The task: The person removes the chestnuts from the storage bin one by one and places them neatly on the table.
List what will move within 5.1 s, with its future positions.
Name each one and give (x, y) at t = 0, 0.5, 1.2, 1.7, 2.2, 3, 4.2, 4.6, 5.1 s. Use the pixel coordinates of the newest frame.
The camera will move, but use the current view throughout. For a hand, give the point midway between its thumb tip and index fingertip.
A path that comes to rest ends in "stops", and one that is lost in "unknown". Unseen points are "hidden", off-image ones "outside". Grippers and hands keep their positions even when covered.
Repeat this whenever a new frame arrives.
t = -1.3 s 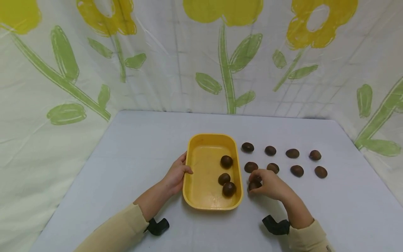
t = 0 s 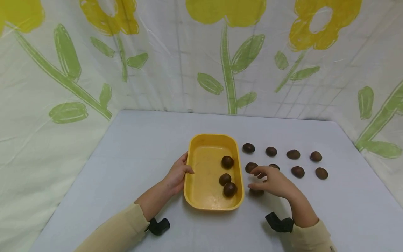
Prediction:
brown chestnut: (227, 162) (227, 162) (227, 162) (227, 162) (228, 159) (230, 153) (280, 180) (282, 188) (283, 191)
right hand: (247, 180) (241, 165) (217, 150) (218, 161) (210, 168) (222, 155) (272, 180) (275, 188) (276, 191)

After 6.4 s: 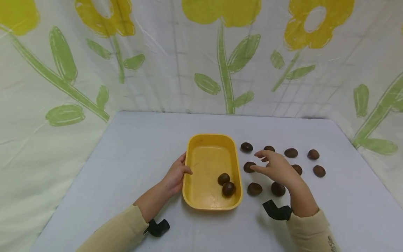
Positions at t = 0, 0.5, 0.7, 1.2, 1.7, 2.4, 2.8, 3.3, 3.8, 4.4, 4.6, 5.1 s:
brown chestnut: (224, 179) (224, 179) (224, 179) hidden hidden hidden (221, 172) (250, 166) (282, 172) (304, 186) (306, 188) (303, 191)
right hand: (250, 161) (220, 166) (215, 168) (215, 181) (214, 181) (214, 180) (217, 173) (246, 167) (280, 172) (301, 184) (302, 186) (298, 189)

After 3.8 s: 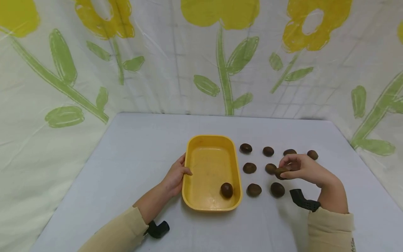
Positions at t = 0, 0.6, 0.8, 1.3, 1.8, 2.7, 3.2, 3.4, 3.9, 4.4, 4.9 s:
brown chestnut: (281, 173) (303, 186) (305, 189) (302, 191) stops
brown chestnut: (227, 190) (227, 190) (227, 190) (227, 190) (227, 190) (227, 190) (227, 190) (227, 190) (227, 190) (227, 190) (219, 186)
right hand: (279, 173) (300, 184) (301, 187) (298, 190) (300, 187) (276, 163) (243, 160) (232, 162) (220, 164) (216, 187) (215, 190)

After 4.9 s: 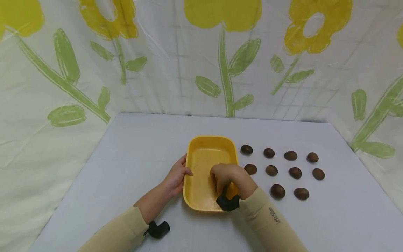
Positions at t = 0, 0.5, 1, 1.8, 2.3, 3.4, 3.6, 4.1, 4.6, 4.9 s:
brown chestnut: (220, 187) (213, 183) (217, 179) (226, 169) (249, 165) (311, 180) (320, 184) (330, 194) (327, 197) (328, 196)
right hand: (216, 191) (211, 190) (211, 181) (220, 170) (243, 164) (307, 178) (317, 182) (325, 192) (321, 194) (325, 193)

